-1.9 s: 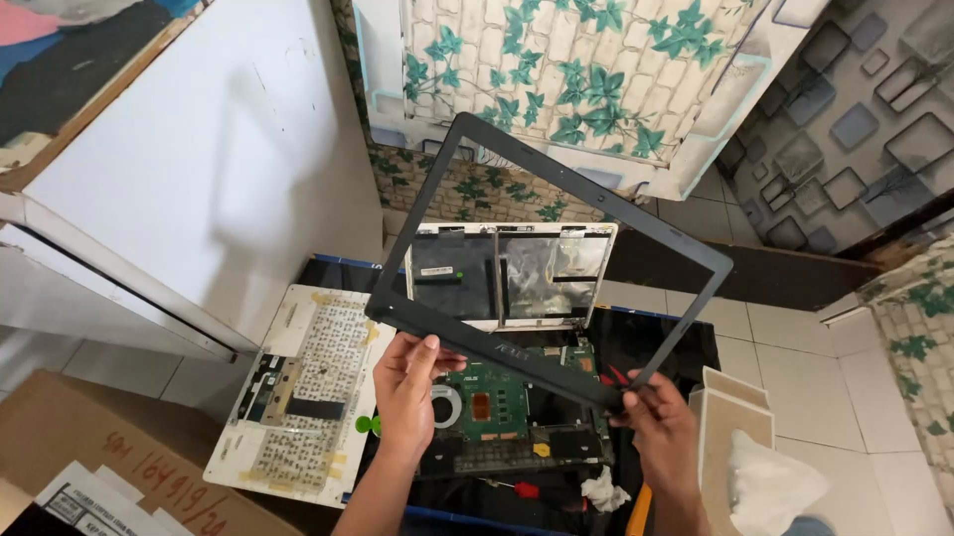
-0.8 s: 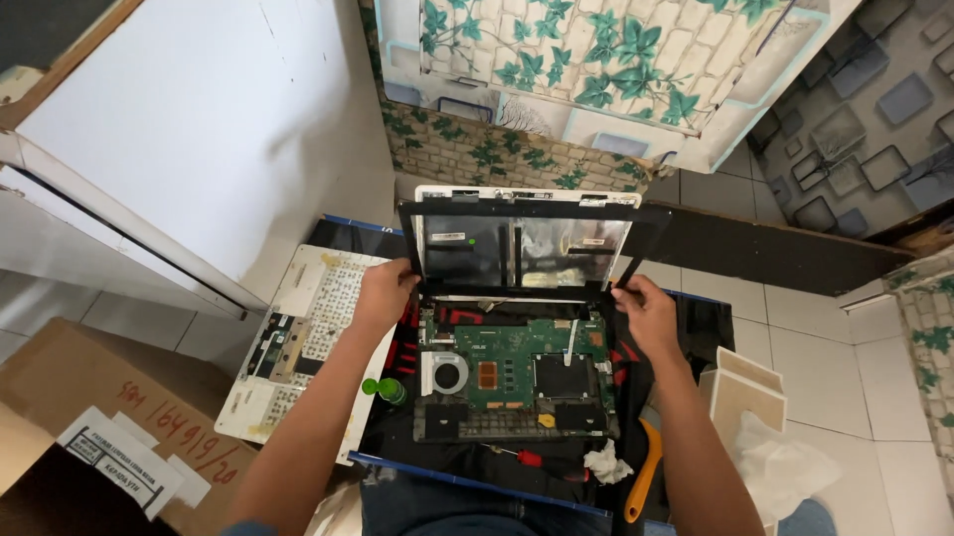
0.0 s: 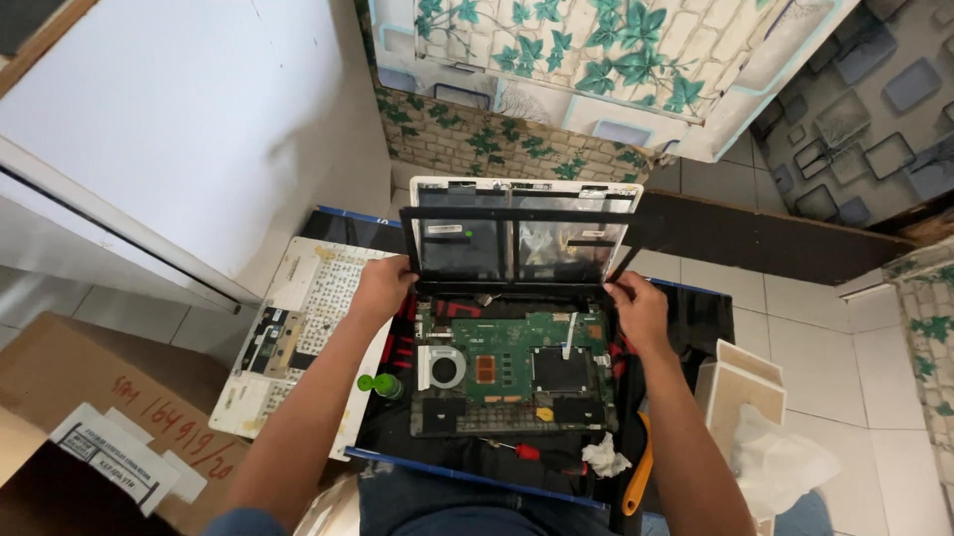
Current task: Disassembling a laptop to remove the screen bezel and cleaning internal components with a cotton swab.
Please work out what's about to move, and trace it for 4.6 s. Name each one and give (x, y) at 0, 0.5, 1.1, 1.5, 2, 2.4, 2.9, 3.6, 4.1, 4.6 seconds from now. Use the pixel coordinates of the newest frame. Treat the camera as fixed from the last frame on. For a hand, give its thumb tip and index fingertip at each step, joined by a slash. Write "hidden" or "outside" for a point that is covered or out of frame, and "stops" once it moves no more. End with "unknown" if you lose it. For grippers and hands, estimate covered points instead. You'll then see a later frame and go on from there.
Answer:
right hand: (606, 289)/(611, 282) (606, 287)/(612, 279) (605, 288)/(612, 282) (604, 286)/(616, 281) (599, 283)/(614, 281) (601, 283)/(614, 282) (603, 283)/(616, 282) (507, 309)/(508, 298) (503, 295)/(496, 294) (496, 295)/(490, 294)

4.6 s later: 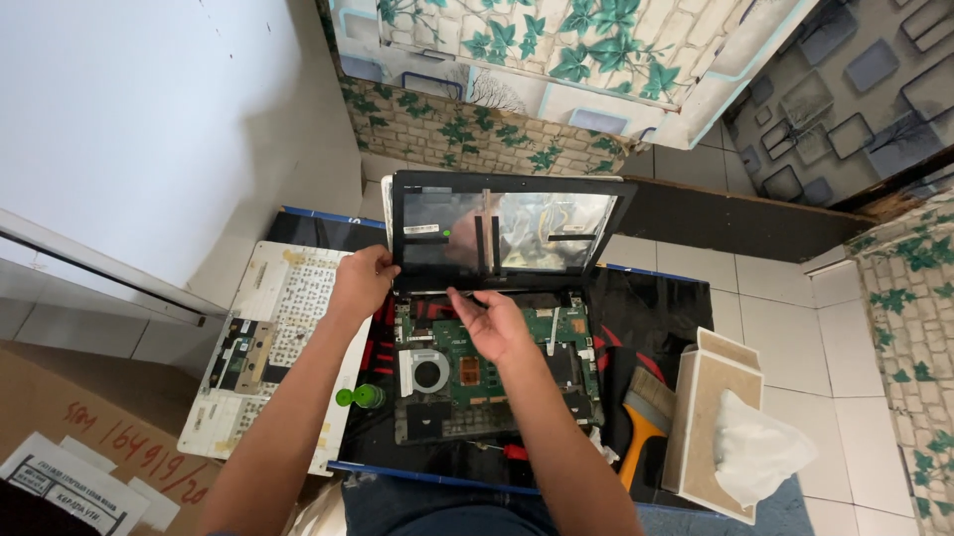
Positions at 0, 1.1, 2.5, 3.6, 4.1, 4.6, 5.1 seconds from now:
right hand: (477, 292)/(471, 291) (469, 297)/(465, 292) (436, 296)/(464, 294) (438, 303)/(462, 294) (461, 296)/(480, 288) (472, 290)/(483, 281) (419, 326)/(410, 295)

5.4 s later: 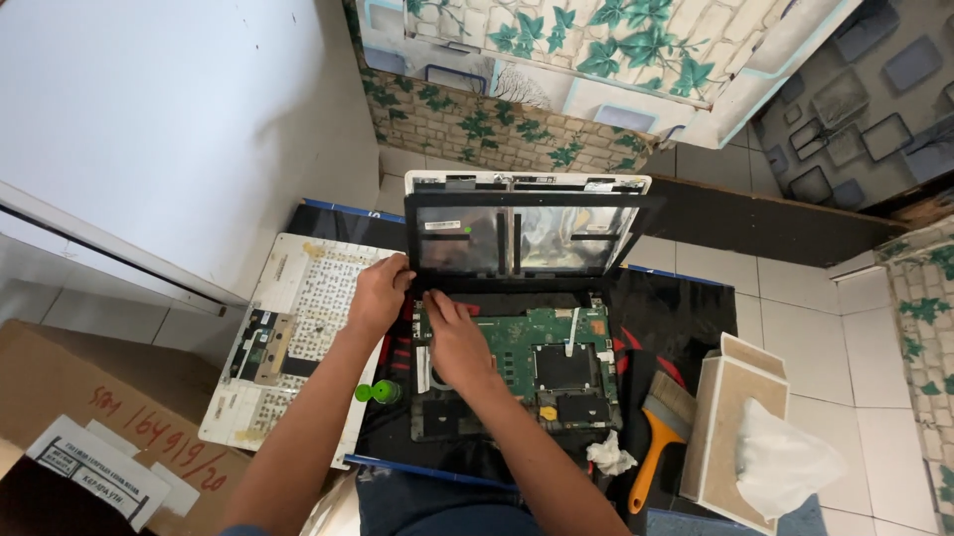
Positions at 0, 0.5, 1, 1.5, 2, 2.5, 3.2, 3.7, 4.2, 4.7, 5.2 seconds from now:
left hand: (414, 272)/(409, 271) (414, 273)/(407, 271) (419, 282)/(409, 275) (421, 278)/(409, 263) (424, 269)/(411, 268) (423, 259)/(411, 248) (424, 264)/(405, 266) (408, 271)/(408, 263) (416, 288)/(400, 258) (416, 293)/(406, 259) (421, 302)/(407, 256)
right hand: (438, 336)/(423, 294) (436, 337)/(424, 301) (439, 326)/(425, 295) (440, 330)/(424, 300) (436, 328)/(421, 296) (440, 332)/(419, 294) (443, 328)/(420, 299) (446, 327)/(425, 293) (471, 318)/(456, 276) (474, 316)/(457, 277) (503, 321)/(487, 280)

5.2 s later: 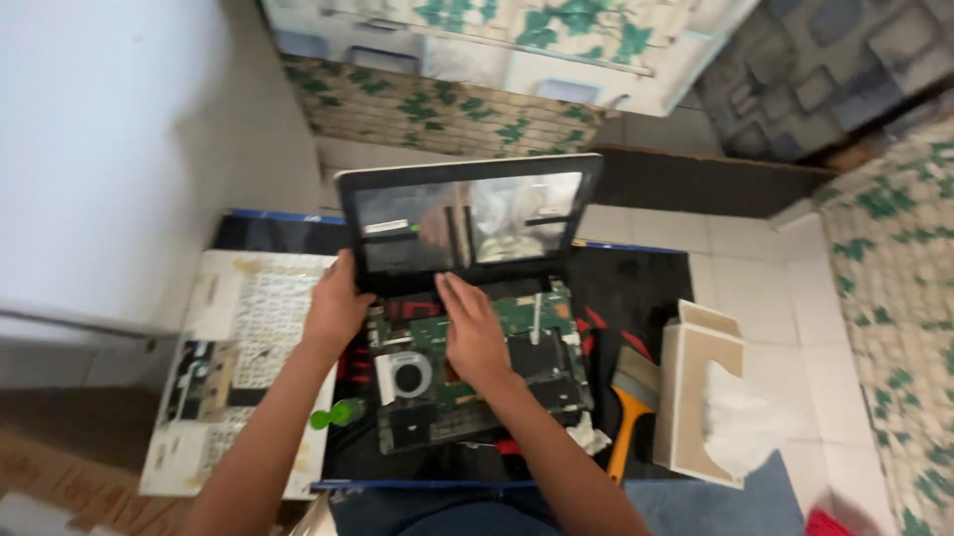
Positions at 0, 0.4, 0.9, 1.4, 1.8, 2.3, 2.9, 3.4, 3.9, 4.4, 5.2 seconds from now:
left hand: (371, 306)/(349, 260) (370, 306)/(343, 255) (373, 304)/(345, 255) (353, 257)/(352, 249) (351, 246)/(348, 239) (368, 296)/(351, 251) (370, 304)/(344, 249) (366, 303)/(361, 275) (376, 308)/(354, 265) (377, 312)/(360, 272) (335, 188)/(328, 181)
right hand: (458, 317)/(436, 276) (565, 300)/(550, 266) (543, 293)/(531, 261) (539, 296)/(535, 260) (538, 291)/(531, 259) (452, 315)/(433, 291) (401, 327)/(378, 306) (459, 316)/(438, 294) (563, 309)/(554, 280) (567, 306)/(554, 279) (552, 317)/(558, 285)

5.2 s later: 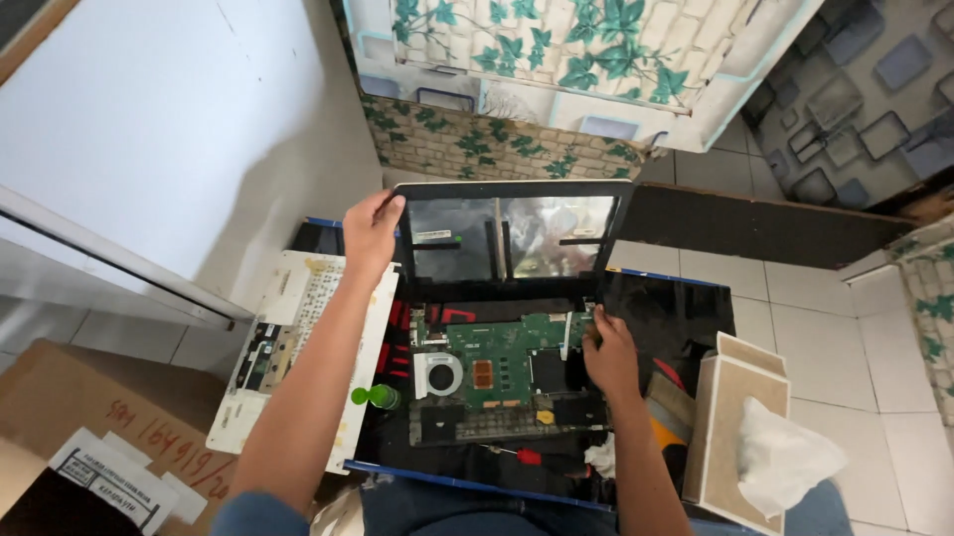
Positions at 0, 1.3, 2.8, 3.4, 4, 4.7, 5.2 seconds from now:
left hand: (400, 199)/(395, 195) (452, 193)/(454, 190) (562, 199)/(552, 197) (607, 199)/(601, 191) (620, 195)/(613, 195) (625, 207)/(619, 195) (622, 226)/(613, 230)

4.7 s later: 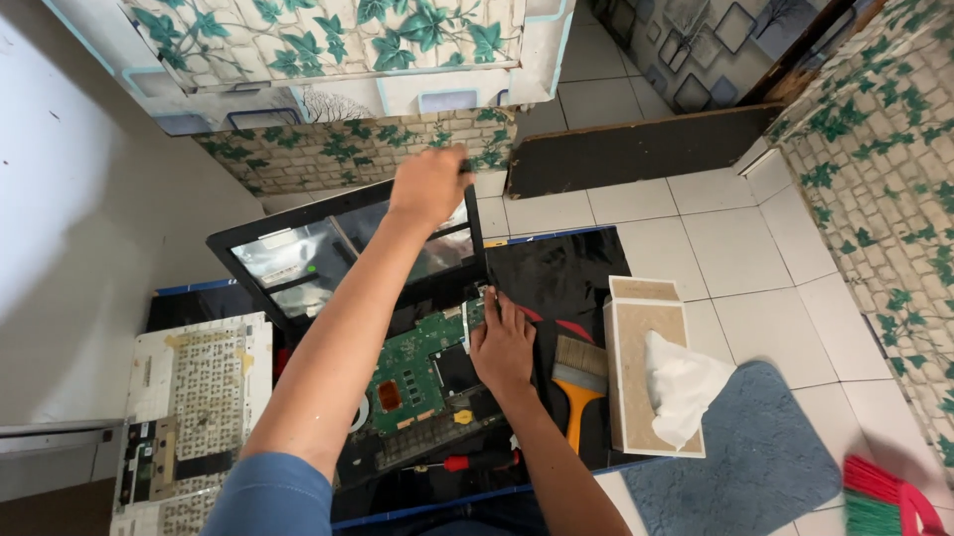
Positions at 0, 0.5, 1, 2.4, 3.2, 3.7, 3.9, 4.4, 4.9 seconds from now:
left hand: (467, 179)/(458, 168) (475, 198)/(469, 204) (476, 204)/(466, 213) (464, 180)/(471, 183) (475, 195)/(476, 209) (476, 203)/(476, 216) (490, 216)/(486, 224) (484, 230)/(486, 236) (486, 246)/(486, 256)

